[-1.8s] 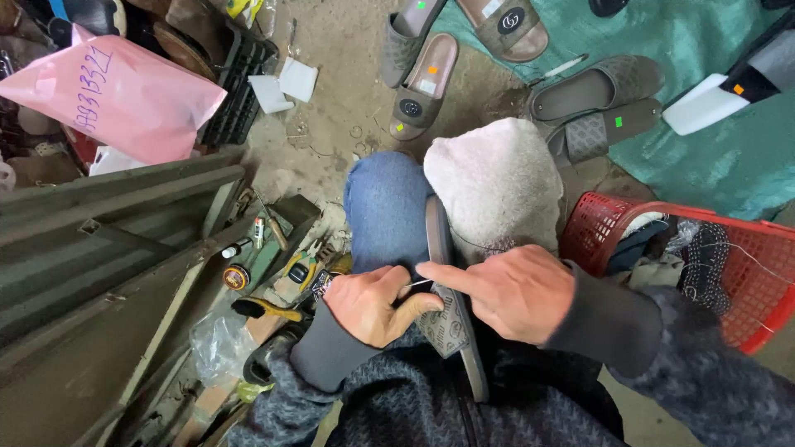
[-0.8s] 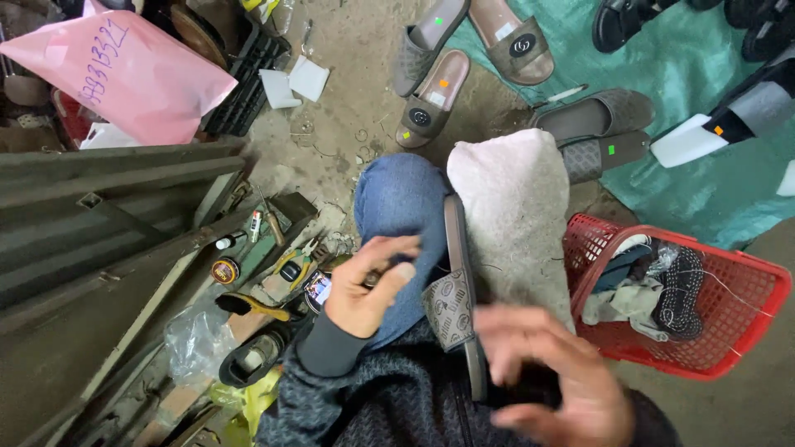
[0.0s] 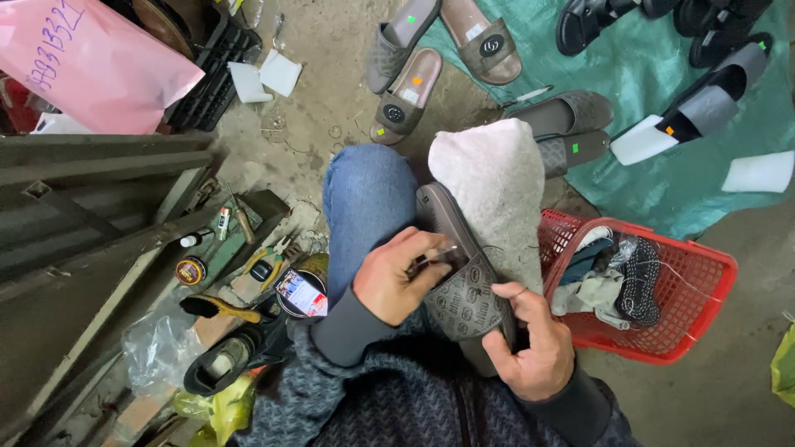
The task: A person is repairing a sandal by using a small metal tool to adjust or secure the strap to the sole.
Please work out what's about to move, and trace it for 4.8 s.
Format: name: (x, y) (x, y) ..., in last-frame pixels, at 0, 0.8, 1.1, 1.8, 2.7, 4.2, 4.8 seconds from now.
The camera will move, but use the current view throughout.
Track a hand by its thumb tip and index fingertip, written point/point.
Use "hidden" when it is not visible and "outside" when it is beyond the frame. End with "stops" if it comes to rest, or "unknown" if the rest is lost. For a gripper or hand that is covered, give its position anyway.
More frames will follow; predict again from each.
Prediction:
gray patterned slide sandal: (470, 283) (464, 280) (470, 277) (468, 279) (468, 279) (525, 248) (522, 247)
small metal stitching awl: (425, 261) (377, 256) (371, 261) (360, 270) (362, 283) (480, 279) (478, 283)
thin dark thread: hidden (421, 251) (459, 257) (508, 264) (504, 257) (602, 222) (602, 222)
left hand: (443, 266)/(452, 244) (408, 253)/(396, 290) (333, 243)/(326, 271) (396, 261)/(386, 279) (397, 275)/(399, 256) (522, 279)/(504, 287) (521, 283)/(506, 291)
right hand: (492, 329)/(501, 287) (483, 320)/(481, 281) (480, 324)/(489, 281) (666, 284)/(669, 328) (558, 293)/(554, 285) (555, 281)/(554, 270) (551, 291)/(546, 271)

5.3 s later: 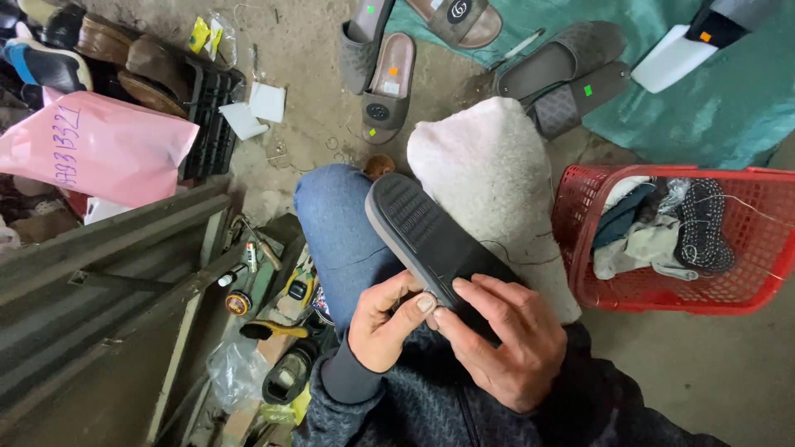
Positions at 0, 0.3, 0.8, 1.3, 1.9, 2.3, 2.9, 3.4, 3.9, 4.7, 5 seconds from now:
gray patterned slide sandal: (447, 258) (454, 253) (466, 255) (476, 258) (484, 252) (517, 263) (513, 266) (418, 298) stops
small metal stitching awl: (395, 307) (405, 300) (422, 295) (428, 291) (426, 292) (375, 276) (283, 386) outside (194, 428) (261, 390) (274, 357)
thin dark thread: (494, 246) (494, 246) (494, 246) (494, 246) (478, 271) (468, 286) (466, 305) (463, 258) (458, 289) (415, 299) (403, 305)
left hand: (427, 300)/(445, 295) (437, 297)/(450, 298) (461, 286)/(473, 289) (469, 282)/(467, 299) (464, 274)/(473, 275) (415, 260)/(384, 220) (337, 379)/(333, 381) (178, 423)/(196, 403) (232, 363)/(237, 378) (294, 371)/(301, 367) (306, 329)/(307, 320)
right hand: (438, 314)/(437, 309) (462, 317)/(454, 304) (487, 306)/(485, 285) (506, 333)/(513, 308) (535, 303)/(539, 264) (606, 279)/(577, 258) (584, 313)/(577, 272) (464, 334)/(461, 283) (492, 290)/(508, 310) (479, 296)/(490, 267) (475, 333)/(488, 342)

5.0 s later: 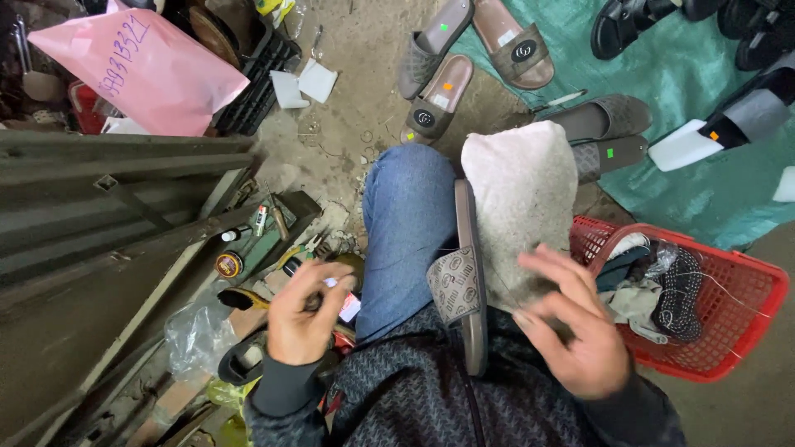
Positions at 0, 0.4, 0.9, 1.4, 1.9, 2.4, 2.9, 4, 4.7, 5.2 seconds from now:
gray patterned slide sandal: (465, 278) (464, 277) (479, 272) (475, 271) (477, 276) (516, 274) (512, 276) (514, 274) (464, 284) (473, 275)
small metal stitching awl: (313, 302) (406, 276) (367, 315) (329, 343) (309, 346) (380, 333) (490, 255) (521, 258) (435, 271) (451, 263)
thin dark thread: (486, 262) (463, 270) (436, 278) (416, 300) (413, 296) (489, 273) (532, 237) hidden hidden hidden
left hand: (350, 283)/(351, 275) (421, 270)/(429, 260) (399, 311)/(409, 293) (362, 333)/(376, 324) (350, 332)/(350, 328) (423, 330)/(424, 321) (480, 294)/(486, 245) (499, 287)/(525, 256) (430, 286)/(448, 264) (450, 273)/(468, 253)
right hand: (521, 316)/(528, 328) (448, 376)/(492, 286) (498, 345)/(529, 278) (483, 332)/(509, 271) (485, 331)/(504, 282) (597, 293)/(569, 276) (597, 283)/(570, 274) (595, 306)/(576, 267) (492, 346)/(513, 267) (511, 295)/(516, 267)

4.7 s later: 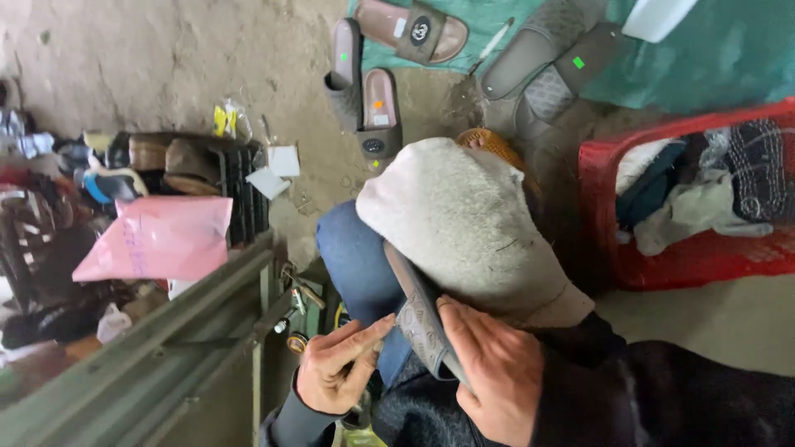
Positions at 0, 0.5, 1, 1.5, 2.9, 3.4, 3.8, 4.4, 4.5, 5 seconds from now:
gray patterned slide sandal: (425, 320) (426, 310) (428, 309) (427, 311) (420, 333) (420, 327) (415, 325) (414, 322) (415, 322) (410, 330)
small metal stitching awl: (373, 335) (383, 322) (390, 315) (381, 326) (376, 334) (386, 327) (384, 322) (383, 320) (384, 320) (368, 331)
thin dark thread: hidden hidden hidden hidden hidden (422, 315) (416, 306) (409, 294) (407, 301) (403, 306)
left hand: (374, 351)/(383, 321) (387, 331)/(398, 302) (393, 319)/(408, 293) (398, 318)/(412, 296) (389, 341)/(390, 325) (394, 340)/(392, 314) (388, 337)/(387, 309) (389, 335)/(386, 306) (391, 336)/(387, 306) (391, 337)/(353, 349)
right hand: (467, 375)/(441, 300) (460, 322)/(446, 297) (479, 326)/(453, 293) (460, 319)/(446, 296) (459, 347)/(462, 347) (440, 330)/(445, 340) (433, 306)/(421, 278) (425, 303)/(407, 290) (420, 310)/(405, 294) (409, 314)/(379, 283)

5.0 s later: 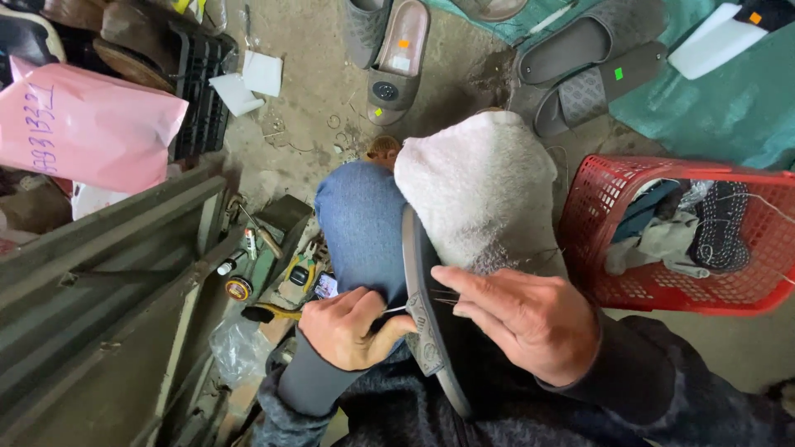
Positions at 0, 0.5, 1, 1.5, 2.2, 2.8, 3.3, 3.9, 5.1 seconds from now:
gray patterned slide sandal: (426, 317) (429, 320) (426, 317) (438, 316) (463, 309) (525, 259) (517, 258) (516, 272) (473, 306)
small metal stitching awl: (386, 312) (384, 311) (337, 331) (343, 325) (379, 323) (466, 311) (503, 334) (462, 307) (308, 326)
thin dark thread: (445, 297) (425, 299) (409, 301) (394, 302) hidden hidden hidden hidden hidden
left hand: (416, 325)/(362, 328) (416, 325)/(363, 324) (359, 347)/(324, 353) (358, 339)/(325, 347) (374, 338)/(352, 357) (473, 311)/(464, 314) (484, 327)/(480, 336) (505, 308)/(495, 300) (313, 350)/(316, 319)
right hand: (455, 308)/(440, 270) (456, 348)/(426, 291) (452, 354)/(409, 283) (609, 438)/(586, 441) (494, 376)/(495, 316) (622, 269)/(590, 242) (620, 278)/(598, 243) (603, 308)/(583, 268) (485, 428)/(515, 325)

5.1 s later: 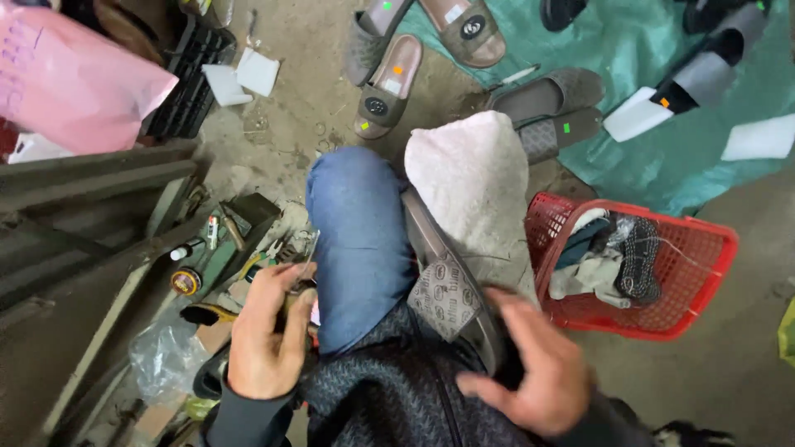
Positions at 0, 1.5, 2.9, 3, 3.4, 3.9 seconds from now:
gray patterned slide sandal: (450, 283) (487, 271) (448, 271) (448, 271) (451, 274) (412, 314)
small metal stitching awl: (302, 273) (482, 268) (421, 265) (429, 264) (436, 267) (392, 278)
left hand: (305, 295)/(309, 269) (473, 298)/(491, 259) (427, 279)/(433, 257) (427, 280)/(443, 254) (441, 278)/(449, 254) (408, 282)/(404, 287)
right hand: (460, 385)/(490, 294) (574, 273)/(549, 251) (501, 290)/(507, 268) (510, 295)/(504, 269) (504, 297)/(506, 268) (488, 210)/(466, 191)

